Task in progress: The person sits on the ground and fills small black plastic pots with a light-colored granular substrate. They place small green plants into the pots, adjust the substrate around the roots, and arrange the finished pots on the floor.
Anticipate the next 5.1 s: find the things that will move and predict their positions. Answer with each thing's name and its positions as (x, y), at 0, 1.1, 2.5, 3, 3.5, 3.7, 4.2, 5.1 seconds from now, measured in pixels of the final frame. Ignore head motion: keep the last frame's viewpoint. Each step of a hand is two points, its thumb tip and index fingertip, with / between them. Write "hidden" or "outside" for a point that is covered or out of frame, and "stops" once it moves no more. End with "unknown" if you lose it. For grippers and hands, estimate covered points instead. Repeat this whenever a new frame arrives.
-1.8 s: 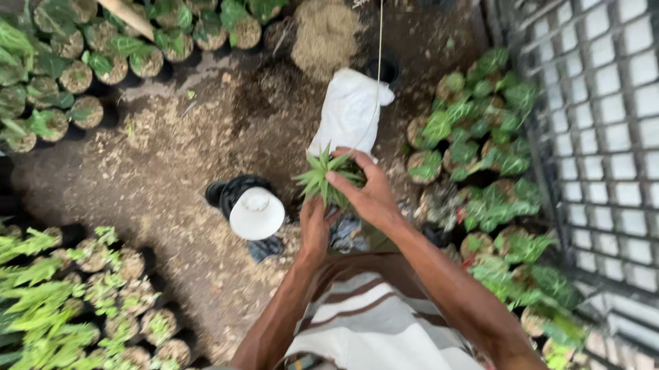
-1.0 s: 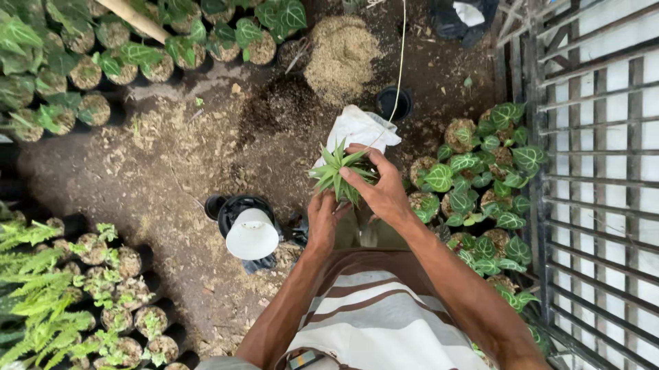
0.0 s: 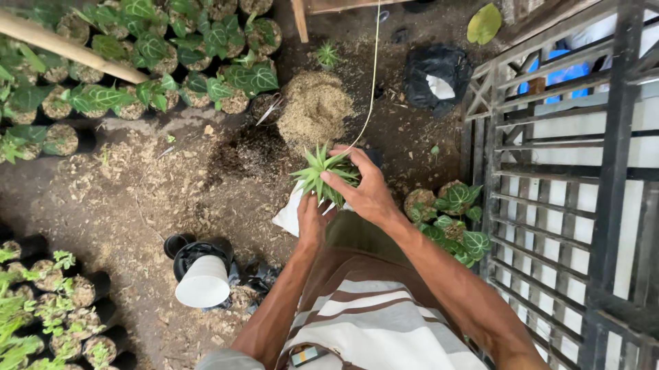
long-stalked succulent in clear cup: (323, 173) (353, 98) (348, 102) (330, 102) (314, 88) (313, 85) (303, 74) (292, 56)
left hand: (313, 196)/(317, 183) (355, 114)/(353, 106) (356, 115)/(345, 120) (333, 113)/(321, 114) (319, 100)/(308, 102) (318, 97)/(308, 99) (306, 89)/(305, 84) (298, 77)/(291, 77)
right hand: (325, 176)/(331, 156) (359, 54)/(350, 39) (343, 94)/(328, 91) (330, 103)/(317, 98) (320, 91)/(309, 85) (318, 87)/(310, 83) (309, 74)/(304, 70) (294, 55)/(289, 45)

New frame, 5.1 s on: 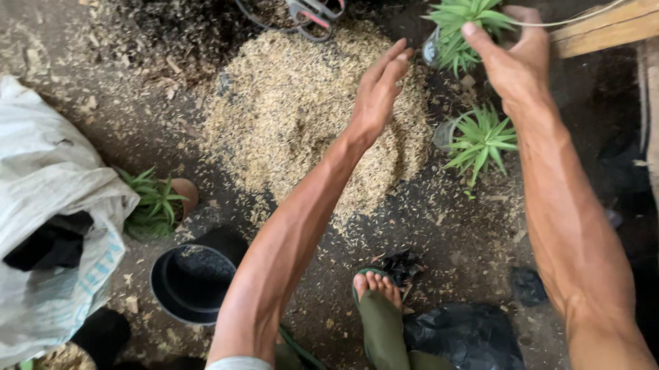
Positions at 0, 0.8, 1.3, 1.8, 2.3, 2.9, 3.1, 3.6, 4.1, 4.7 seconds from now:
bushy succulent in brown pot: (160, 202) (160, 202) (160, 202) (160, 202) (160, 202) (160, 202) (160, 202) (170, 202) (175, 176) (216, 141)
pile of rice husk substrate: (309, 113) (309, 113) (315, 118) (318, 122) (323, 116) (320, 127) (333, 125) stops
white woven sack: (54, 221) (54, 221) (54, 221) (54, 221) (54, 221) (54, 221) (54, 221) outside outside (44, 242)
left hand: (400, 61)/(400, 40) (291, 164)/(267, 132) (302, 177)/(260, 136) (291, 183)/(256, 142) (230, 127)/(193, 110) (250, 138)/(246, 119) (193, 129)/(184, 118) (92, 143)/(100, 145) (79, 140)/(91, 146) (206, 185)/(153, 116)
right hand: (468, 31)/(497, 8) (336, 37)/(342, 23) (366, 59)/(374, 50) (369, 132)/(380, 102) (298, 53)/(333, 16) (288, 111)/(289, 99) (246, 140)/(248, 141) (187, 204)/(195, 196) (217, 176)/(209, 164) (265, 162)/(267, 135)

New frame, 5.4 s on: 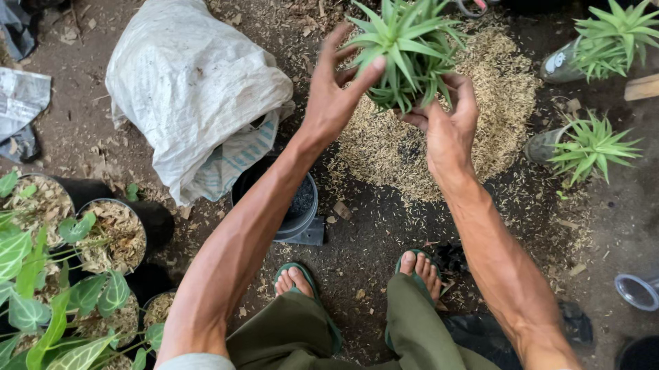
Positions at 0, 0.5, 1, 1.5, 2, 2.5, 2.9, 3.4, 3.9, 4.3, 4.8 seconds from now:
bushy succulent in brown pot: (405, 57) (402, 64) (407, 66) (336, 44) (304, 69) stops
pile of rice husk substrate: (438, 115) (438, 115) (438, 115) (438, 115) (438, 115) (430, 100) (430, 104) (433, 98) (436, 99) (434, 103) (434, 106)
left hand: (377, 68)/(341, 24) (371, 61)/(343, 30) (353, 57)/(350, 42) (260, 68)/(251, 71) (281, 71)/(268, 74) (306, 82)/(274, 76) (319, 91)/(275, 73) (376, 118)/(354, 102) (386, 156)/(346, 124) (389, 167)/(348, 108) (422, 174)/(403, 93)
right hand: (422, 88)/(431, 76) (422, 92)/(433, 84) (425, 99)/(435, 88) (358, 66)/(362, 49) (352, 77)/(359, 59) (383, 49)/(396, 29) (457, 36)/(465, 25) (410, 41)/(425, 24) (354, 58)/(363, 23) (389, 90)/(389, 65) (455, 83)/(491, 75)

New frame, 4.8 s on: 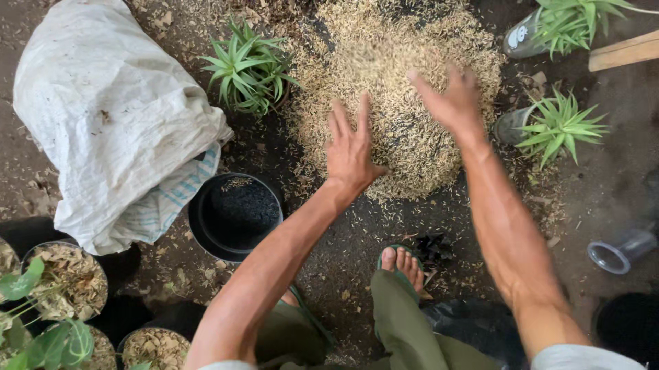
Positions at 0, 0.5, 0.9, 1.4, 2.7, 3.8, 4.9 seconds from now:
bushy succulent in brown pot: (249, 72) (249, 72) (249, 72) (249, 72) (249, 72) (264, 74) (273, 61)
pile of rice husk substrate: (396, 98) (394, 101) (395, 100) (398, 102) (404, 101) (404, 96) (418, 90)
left hand: (390, 174)/(360, 92) (407, 144)/(387, 76) (316, 169)/(315, 109) (369, 166)/(367, 151) (292, 115)/(291, 122) (279, 110)/(270, 105) (274, 103)/(264, 87)
right hand: (414, 74)/(452, 59) (430, 60)/(435, 63) (400, 189)/(470, 131) (403, 153)/(420, 113) (302, 214)/(291, 190) (306, 191)/(300, 164) (330, 89)/(346, 64)

